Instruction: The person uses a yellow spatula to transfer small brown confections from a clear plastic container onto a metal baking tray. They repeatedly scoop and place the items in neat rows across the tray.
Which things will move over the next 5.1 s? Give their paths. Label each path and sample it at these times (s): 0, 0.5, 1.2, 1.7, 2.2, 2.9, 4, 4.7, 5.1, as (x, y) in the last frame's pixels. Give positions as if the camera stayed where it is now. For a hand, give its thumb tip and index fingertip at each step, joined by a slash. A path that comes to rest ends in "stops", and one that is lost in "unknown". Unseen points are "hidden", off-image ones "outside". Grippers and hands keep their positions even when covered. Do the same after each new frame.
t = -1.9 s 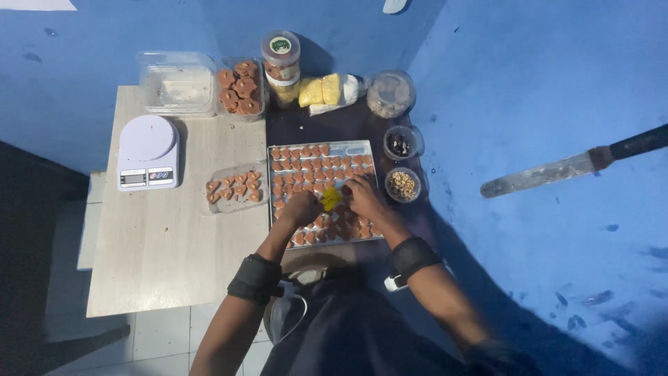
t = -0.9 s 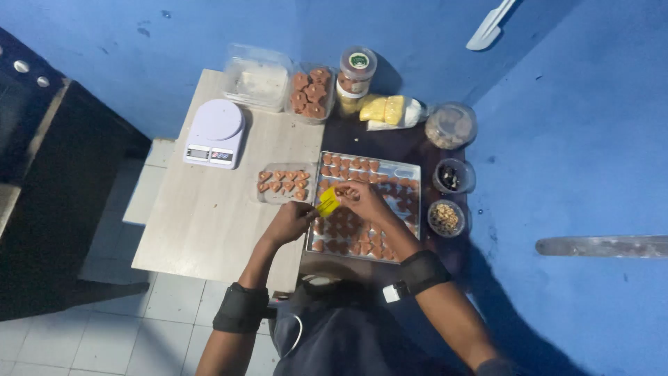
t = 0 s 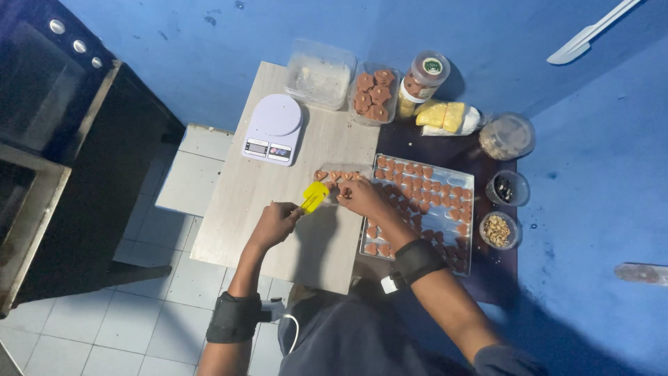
yellow spatula: (314, 196) (317, 192) (321, 190) (323, 192) (321, 193) (339, 193) (479, 225) (481, 235) (475, 232)
brown heart-shaped cookie: (340, 192) (342, 191) hidden hidden hidden hidden (355, 195) stops
left hand: (301, 210)/(302, 213) (302, 206)/(305, 210) (306, 205)/(308, 208) (306, 207)/(309, 209) (305, 208)/(308, 211) (323, 207)/(323, 211) (464, 232)/(456, 231) (465, 241)/(461, 242) (460, 239)/(455, 239)
right hand: (339, 198)/(344, 194) (342, 197)/(343, 192) (343, 196)/(343, 192) (343, 195)/(343, 191) (343, 198)/(342, 193) (363, 187)/(364, 183) (482, 232)/(485, 219) (491, 227)/(485, 222) (492, 230)/(492, 227)

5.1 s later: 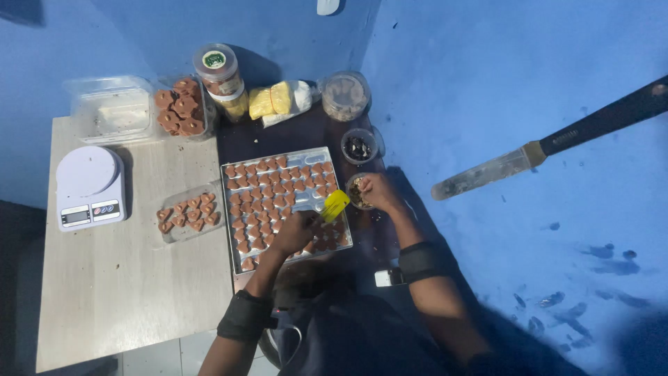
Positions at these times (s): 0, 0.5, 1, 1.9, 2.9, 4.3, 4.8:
yellow spatula: (334, 206) (329, 206) (323, 204) (317, 203) (261, 217) (268, 213) (275, 211)
left hand: (321, 219)/(322, 220) (317, 219)/(315, 225) (309, 219)/(310, 222) (302, 218)/(304, 222) (251, 235)/(253, 240) (257, 232)/(258, 230) (266, 225)/(266, 230)
right hand: (363, 193)/(362, 190) (365, 184)/(369, 170) (361, 190)/(365, 171) (362, 183)/(362, 176) (286, 201)/(286, 190) (287, 208)/(279, 190) (303, 200)/(291, 193)

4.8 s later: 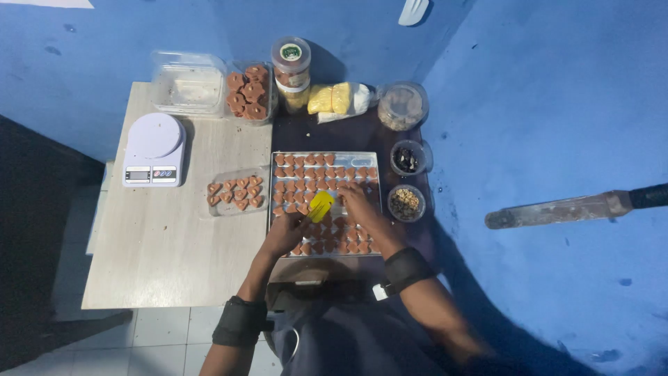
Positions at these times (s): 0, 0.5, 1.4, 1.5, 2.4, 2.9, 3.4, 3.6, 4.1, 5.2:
yellow spatula: (320, 206) (338, 209) (226, 201) (199, 200) (182, 202) (191, 197) (278, 193) (311, 198) (392, 207) (369, 202)
brown heart-shaped cookie: hidden (347, 206) (252, 191) (242, 191) hidden hidden (235, 209) stops
left hand: (310, 218)/(308, 222) (328, 219)/(328, 222) (218, 220)/(219, 222) (193, 219)/(195, 220) (172, 225)/(178, 225) (180, 219)/(186, 218) (260, 211)/(263, 208) (293, 213)/(296, 212) (376, 217)/(375, 219) (355, 217)/(353, 216)
right hand: (345, 199)/(335, 190) (348, 212)/(344, 197) (241, 198)/(239, 187) (233, 200)/(236, 192) (232, 209)/(235, 204) (227, 207)/(227, 202) (299, 207)/(297, 195) (332, 206)/(333, 198) (414, 211)/(414, 202) (410, 194)/(410, 191)

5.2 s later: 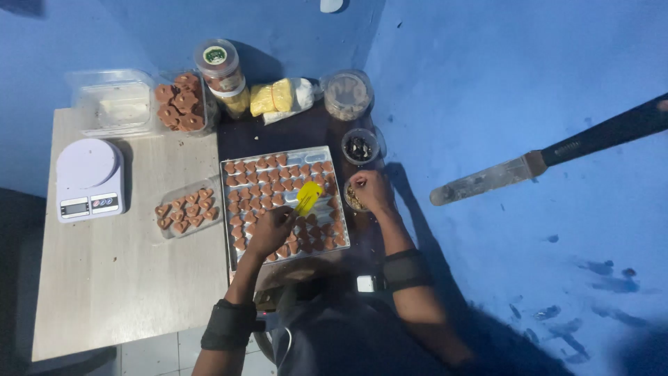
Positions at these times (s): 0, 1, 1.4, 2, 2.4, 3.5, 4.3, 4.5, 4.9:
yellow spatula: (308, 197) (252, 216) (246, 215) (242, 216) (243, 214) (288, 215) (235, 213) (197, 220) (129, 244)
brown heart-shaped cookie: hidden hidden hidden hidden hidden hidden (247, 199) (212, 205) (167, 220)
left hand: (295, 214)/(295, 213) (244, 233)/(246, 235) (236, 235)/(238, 233) (231, 235)/(232, 235) (230, 234)/(233, 232) (278, 227)/(281, 230) (227, 228)/(230, 234) (191, 239)/(195, 241) (123, 266)/(130, 265)
right hand: (352, 183)/(352, 180) (275, 198)/(274, 193) (272, 199)/(271, 195) (271, 198)/(270, 194) (272, 201)/(264, 192) (305, 201)/(305, 194) (246, 206)/(237, 195) (211, 213)/(204, 203) (167, 224)/(160, 219)

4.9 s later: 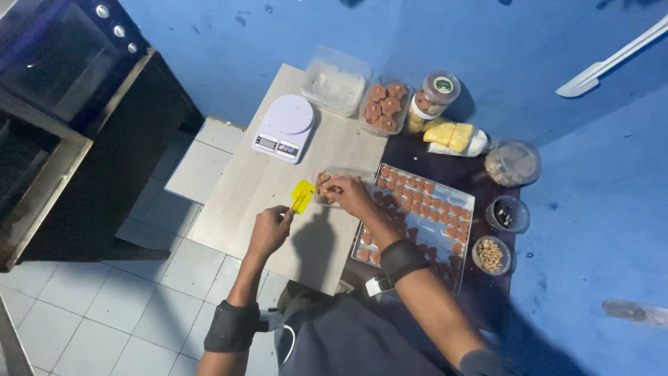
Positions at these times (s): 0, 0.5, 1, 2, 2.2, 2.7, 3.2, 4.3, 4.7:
yellow spatula: (302, 196) (291, 193) (294, 192) (355, 203) (379, 212) (431, 226) (468, 247) (459, 240) (430, 234)
left hand: (292, 211)/(291, 213) (280, 207)/(279, 209) (282, 205)/(282, 207) (339, 213)/(337, 214) (361, 221)/(360, 221) (412, 233)/(409, 232) (449, 254)/(446, 250) (443, 247)/(439, 247) (415, 241)/(413, 241)
right hand: (327, 195)/(324, 188) (321, 201)/(319, 196) (324, 199)/(320, 196) (391, 200)/(391, 194) (414, 209)/(416, 204) (467, 240)/(468, 234) (493, 267)/(496, 255) (494, 241)/(496, 238) (456, 228)/(456, 222)

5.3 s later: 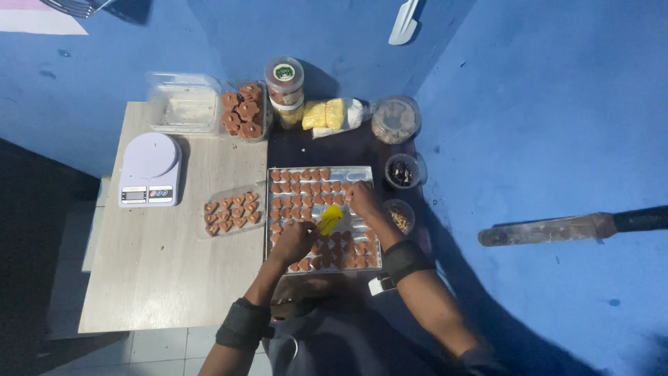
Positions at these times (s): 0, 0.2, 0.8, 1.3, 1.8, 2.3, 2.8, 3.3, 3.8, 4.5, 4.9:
yellow spatula: (330, 219) (329, 219) (331, 214) (327, 215) (322, 214) (329, 216) (318, 217) (255, 211) (219, 206) (215, 203) (212, 201)
brown heart-shaped cookie: hidden hidden hidden hidden hidden hidden (329, 208) (266, 199) (239, 192) hidden hidden
left hand: (317, 230)/(317, 230) (317, 231)/(317, 231) (317, 225)/(317, 223) (314, 227)/(315, 223) (310, 224)/(310, 226) (317, 222)/(315, 223) (305, 227)/(305, 226) (246, 227)/(248, 227) (208, 220)/(211, 223) (201, 219)/(204, 216) (198, 217)/(201, 213)
right hand: (347, 197)/(348, 197) (346, 199)/(349, 200) (344, 199)/(342, 188) (347, 200)/(343, 187) (344, 216)/(335, 205) (345, 214)/(340, 204) (331, 212)/(328, 202) (264, 209)/(263, 198) (240, 195)/(240, 188) (241, 201)/(243, 194) (248, 201)/(246, 197)

